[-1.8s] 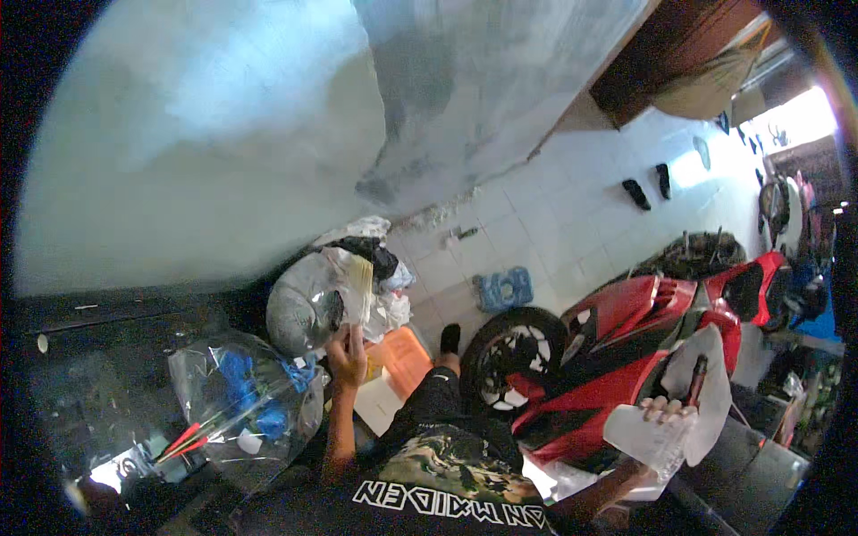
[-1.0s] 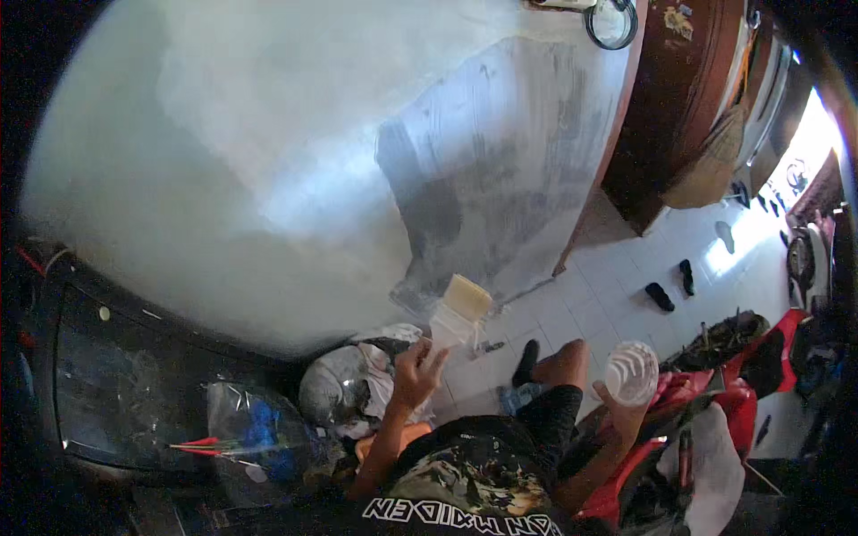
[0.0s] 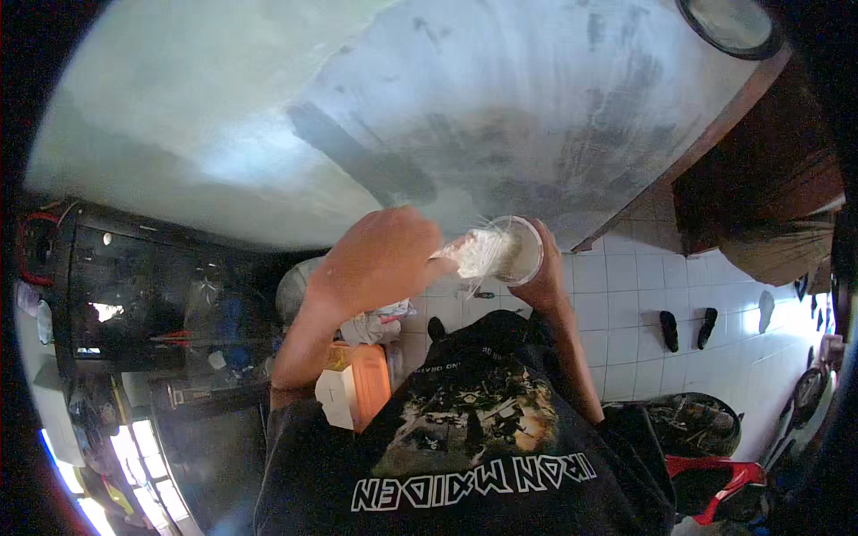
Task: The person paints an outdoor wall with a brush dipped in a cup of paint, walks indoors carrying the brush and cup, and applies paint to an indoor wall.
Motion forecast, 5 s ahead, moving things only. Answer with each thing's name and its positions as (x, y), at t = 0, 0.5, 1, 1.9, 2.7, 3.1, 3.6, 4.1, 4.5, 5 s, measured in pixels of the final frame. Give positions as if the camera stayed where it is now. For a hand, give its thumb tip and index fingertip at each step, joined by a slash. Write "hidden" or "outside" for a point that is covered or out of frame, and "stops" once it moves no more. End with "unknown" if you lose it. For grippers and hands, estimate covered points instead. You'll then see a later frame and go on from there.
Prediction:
wide paintbrush with white handle: (477, 253) hidden hidden (466, 274) (466, 269) (417, 197) (446, 209) (445, 235) (424, 215) (379, 186)
clear plastic paint cup: (512, 252) (485, 284) (488, 278) (495, 265) (524, 249) (533, 233) (566, 231) (572, 229) (577, 228) (570, 226)
left hand: (439, 269)/(418, 254) (451, 269)/(447, 260) (465, 264)/(461, 255) (444, 272)/(429, 259) (451, 307)/(437, 315) (424, 234)/(433, 241) (455, 235)/(452, 238) (449, 256)/(453, 262) (427, 232)/(426, 245) (379, 211)/(390, 221)
right hand: (491, 276)/(511, 221) (451, 292)/(475, 245) (453, 294)/(474, 240) (468, 289)/(485, 241) (498, 278)/(510, 221) (508, 256)/(531, 214) (540, 246)/(565, 208) (545, 244)/(574, 205) (551, 243)/(579, 207) (548, 241)/(571, 205)

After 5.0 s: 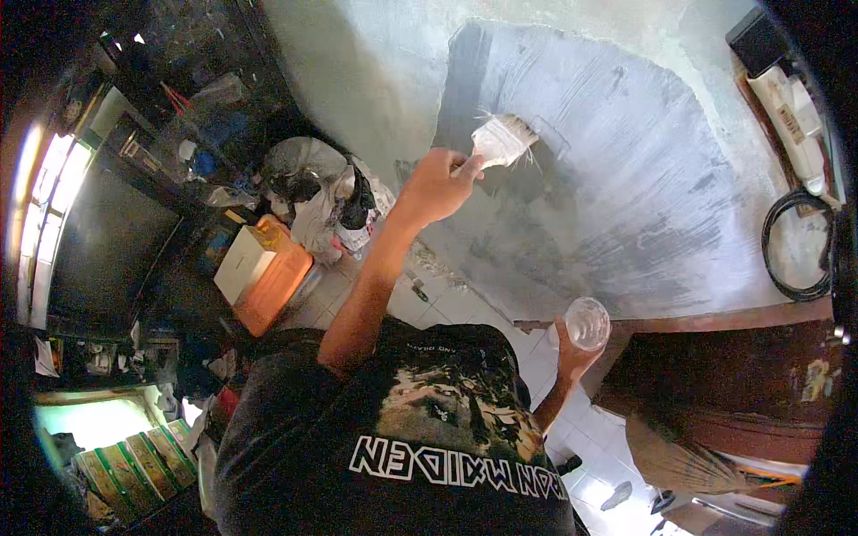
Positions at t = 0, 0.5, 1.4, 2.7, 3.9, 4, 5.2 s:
wide paintbrush with white handle: (499, 143) (507, 113) (488, 234) (503, 243) (494, 116) (493, 121) (456, 178)
left hand: (479, 161)/(472, 179) (481, 145)/(482, 169) (479, 249)/(467, 256) (498, 266)/(486, 269) (480, 151)/(472, 177) (478, 153)/(470, 178) (443, 198)/(438, 211)
right hand: (558, 319)/(599, 310) (552, 323)/(589, 314) (559, 331)/(597, 326) (560, 338)/(591, 331) (553, 325)/(588, 313) stops

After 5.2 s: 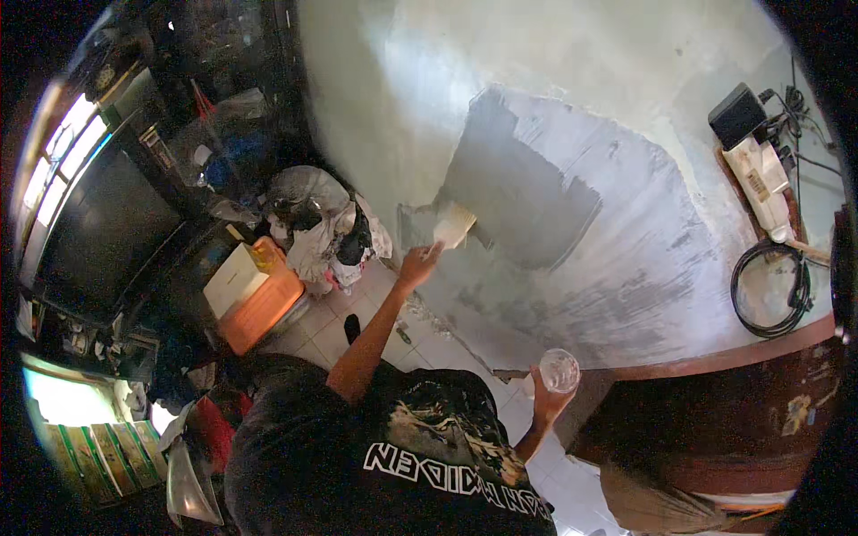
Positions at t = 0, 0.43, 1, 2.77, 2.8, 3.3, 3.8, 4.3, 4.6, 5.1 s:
wide paintbrush with white handle: (452, 228) (484, 108) (435, 232) (491, 257) (488, 263) (563, 234) (497, 306) (532, 282) (578, 251) (542, 274)
clear plastic paint cup: (558, 371) (560, 369) (554, 359) (562, 390) (562, 391) (557, 389) (564, 407) (557, 404) stops
left hand: (438, 246)/(432, 258) (469, 130)/(458, 162) (429, 253)/(416, 265) (476, 271)/(460, 288) (473, 278)/(457, 293) (541, 264)/(527, 277) (476, 327)/(473, 322) (517, 295)/(515, 309) (550, 280)/(550, 292) (527, 301)/(521, 303)
right hand: (532, 366)/(565, 356) (534, 367)/(571, 356) (529, 359)/(565, 346) (541, 384)/(571, 379) (542, 383)/(572, 380) (536, 383)/(569, 379) (543, 398)/(576, 397) (537, 396)/(567, 396) stops

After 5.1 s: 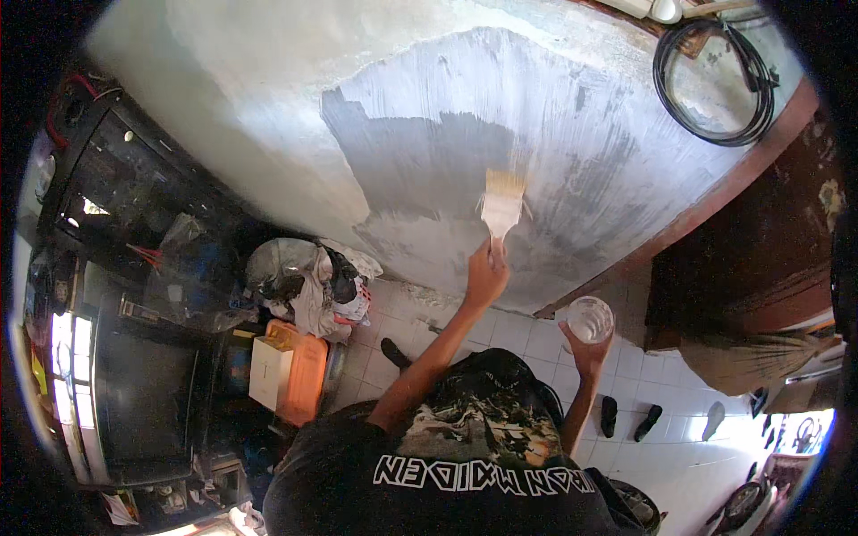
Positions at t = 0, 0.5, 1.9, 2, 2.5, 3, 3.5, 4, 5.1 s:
wide paintbrush with white handle: (501, 209) (481, 262) (501, 243) (510, 206) (495, 239) (514, 206) (505, 243) (516, 149) (452, 290)
clear plastic paint cup: (589, 320) (607, 328) (609, 333) (610, 334) (608, 336) (596, 325) (599, 328) (603, 333) (570, 310)
left hand: (501, 242)/(499, 247) (484, 282)/(479, 289) (496, 270)/(490, 288) (500, 245)/(497, 268) (484, 276)/(482, 271) (507, 253)/(500, 248) (496, 272)/(489, 273) (502, 209)/(494, 207) (439, 316)/(429, 312)
right hand: (563, 324)/(599, 305) (583, 329)/(619, 315) (586, 333)/(622, 319) (587, 332)/(622, 320) (580, 331)/(615, 319) (570, 326)/(605, 311) (575, 328)/(609, 315) (577, 331)/(613, 317) (543, 319)/(575, 294)

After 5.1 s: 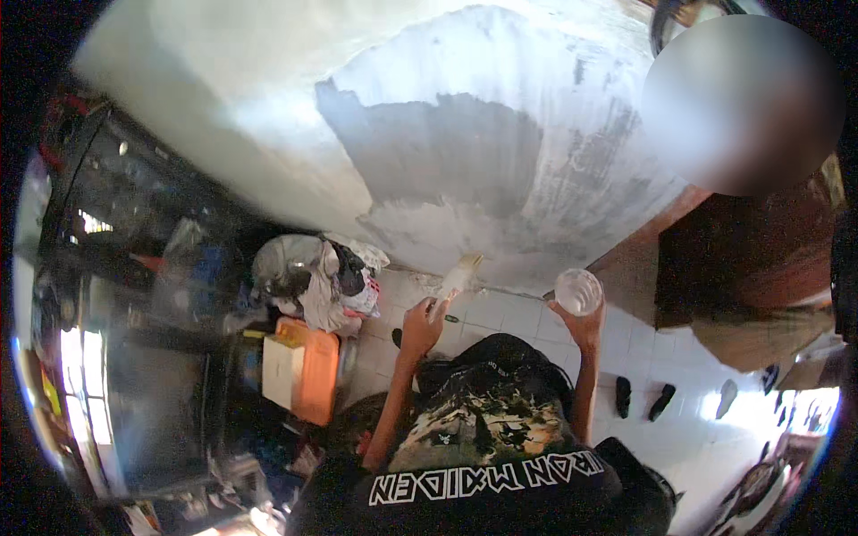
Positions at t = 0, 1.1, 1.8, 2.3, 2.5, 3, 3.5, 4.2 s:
wide paintbrush with white handle: (456, 280) hidden (535, 289) (534, 179) (532, 186) (512, 247) (569, 167) (520, 263)
clear plastic paint cup: (576, 292) (535, 305) (569, 297) (589, 301) (599, 308) (607, 307) (599, 308) (623, 315)
left hand: (444, 307)/(434, 303) (518, 311)/(511, 305) (496, 311)/(482, 300) (525, 230)/(520, 232) (533, 226)/(529, 233) (507, 274)/(502, 274) (561, 217)/(548, 228) (518, 284)/(510, 292)
right hand: (549, 302)/(581, 276) (506, 323)/(533, 278) (534, 309)/(573, 272) (557, 314)/(604, 285) (569, 316)/(615, 291) (578, 313)/(620, 291) (571, 317)/(616, 293) (594, 317)/(639, 302)

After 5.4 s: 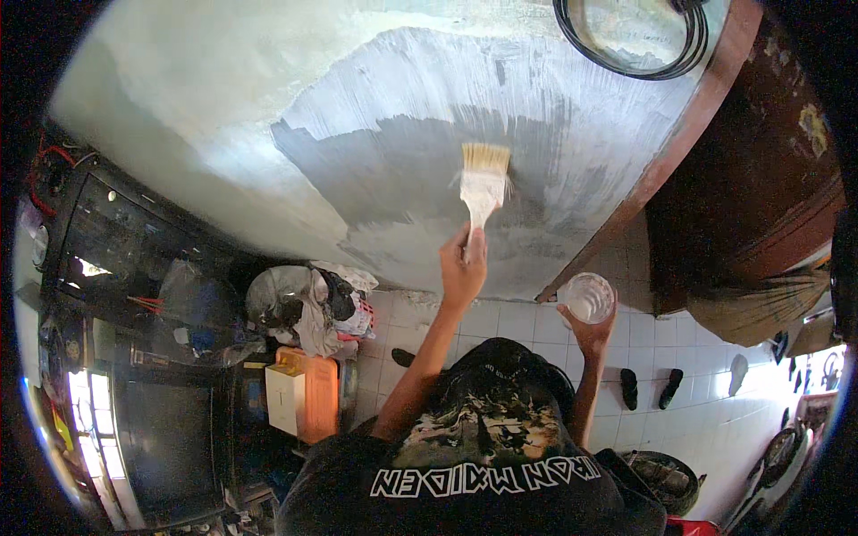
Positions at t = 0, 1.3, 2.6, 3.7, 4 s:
wide paintbrush with white handle: (483, 185) (518, 246) (540, 231) (547, 240) (551, 245)
clear plastic paint cup: (587, 299) (593, 307) (605, 313) (615, 315) (614, 319)
left hand: (479, 233)/(486, 235) (512, 264)/(509, 279) (536, 264)/(540, 270) (536, 272)/(533, 267) (535, 291)/(529, 271)
right hand: (558, 308)/(601, 281) (566, 314)/(610, 292) (576, 315)/(616, 296) (588, 315)/(628, 300) (588, 316)/(627, 303)

